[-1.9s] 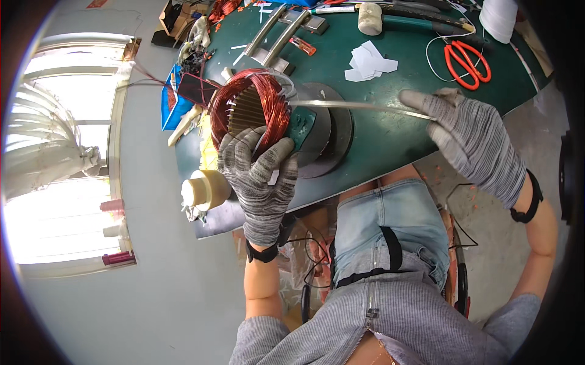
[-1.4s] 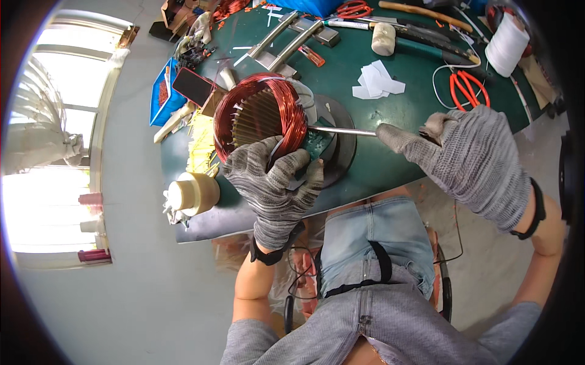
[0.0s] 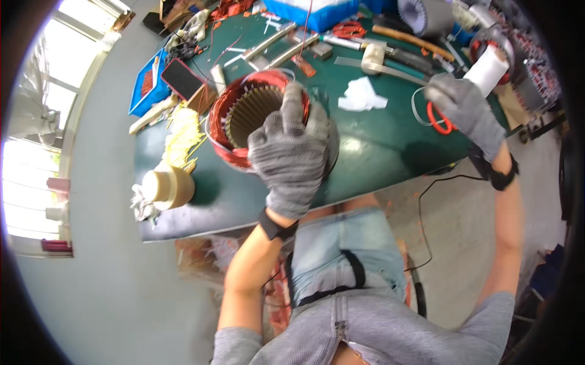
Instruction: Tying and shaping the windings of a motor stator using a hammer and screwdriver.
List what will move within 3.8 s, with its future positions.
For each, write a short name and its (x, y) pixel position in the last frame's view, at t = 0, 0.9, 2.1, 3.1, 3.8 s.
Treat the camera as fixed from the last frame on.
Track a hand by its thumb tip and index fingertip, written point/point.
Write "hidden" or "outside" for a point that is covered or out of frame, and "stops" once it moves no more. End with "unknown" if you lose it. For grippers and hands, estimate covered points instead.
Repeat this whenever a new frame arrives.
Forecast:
motor stator with copper windings: (259, 120) (274, 112) (278, 123) (275, 117) (269, 118)
flat metal prying tool: (393, 72) (373, 140) (385, 125) (359, 162) (357, 118)
small dark green plate: hidden (313, 142) (369, 160) (305, 151) (327, 126)
left hand: (319, 123)/(318, 109) (297, 165)/(296, 146) (283, 156)/(274, 148) (287, 167)/(297, 156) (325, 152)/(325, 132)
right hand: (428, 104)/(422, 94) (421, 163)/(401, 145) (400, 130)/(413, 144) (414, 192)/(398, 172) (396, 128)/(386, 120)

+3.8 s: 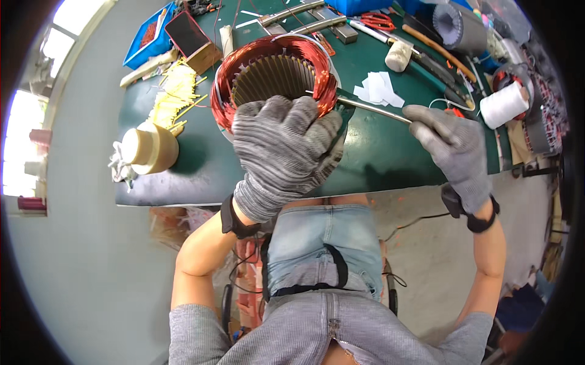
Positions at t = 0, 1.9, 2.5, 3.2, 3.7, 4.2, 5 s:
motor stator with copper windings: (275, 89) (270, 92) (266, 101) (280, 112) (298, 92) (298, 92) (272, 80)
flat metal prying tool: (375, 110) (385, 134) (369, 131) (363, 133) (376, 108) (376, 105) (386, 142)
small dark green plate: (344, 111) (343, 122) (333, 120) (341, 143) (358, 122) (351, 113) (337, 115)
left hand: (335, 141)/(340, 119) (332, 146)/(328, 124) (316, 150)/(320, 131) (237, 124)/(245, 132) (211, 127)/(190, 88) (249, 157)/(249, 122) (310, 139)/(325, 125)
right hand: (416, 132)/(406, 121) (459, 175)/(448, 152) (405, 156)/(396, 136) (396, 141)/(401, 148) (400, 119)/(399, 122) (403, 119)/(403, 119) (432, 188)/(426, 164)

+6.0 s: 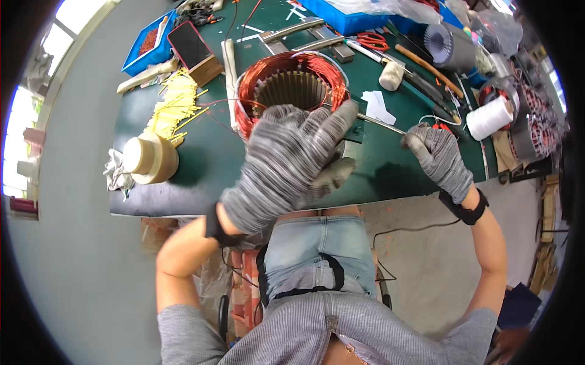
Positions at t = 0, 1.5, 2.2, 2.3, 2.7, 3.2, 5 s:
motor stator with copper windings: (292, 96) (281, 96) (282, 97) (285, 94) (287, 95) (292, 107) (279, 99)
flat metal prying tool: (378, 122) (385, 142) (374, 157) (373, 155) (371, 133) (385, 148) (369, 161)
small dark green plate: (355, 130) (340, 126) (336, 135) (341, 133) (345, 126) hidden (328, 136)
left hand: (331, 150)/(342, 114) (324, 138)/(335, 122) (299, 166)/(316, 146) (304, 166)/(321, 146) (329, 154)/(331, 132) (289, 132)/(280, 130) (293, 161)/(312, 145)
right hand: (409, 139)/(405, 140) (432, 180)/(426, 154) (434, 203)/(417, 177) (425, 199)/(410, 176) (406, 155)/(399, 147) (388, 157)/(388, 174) (418, 200)/(408, 181)

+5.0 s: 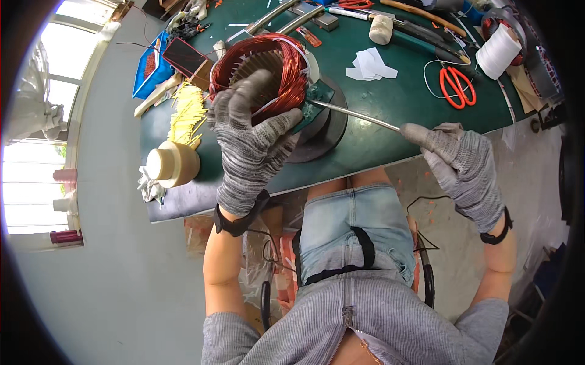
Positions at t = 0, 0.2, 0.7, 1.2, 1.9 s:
motor stator with copper windings: (261, 80) (259, 79) (267, 76) (260, 91) (263, 93)
flat metal prying tool: (364, 117) (356, 107) (360, 105) (373, 132) hidden
small dark green plate: (315, 101) (316, 99) (329, 108) (410, 171) hidden
left hand: (289, 133)/(298, 113) (292, 132)/(297, 113) (316, 129)/(320, 107) (392, 195)/(392, 181) (242, 109)/(227, 76)
right hand: (429, 151)/(411, 130) (422, 140)/(397, 113) (389, 131)/(384, 115) (404, 186)/(403, 133) (303, 54)/(289, 1)

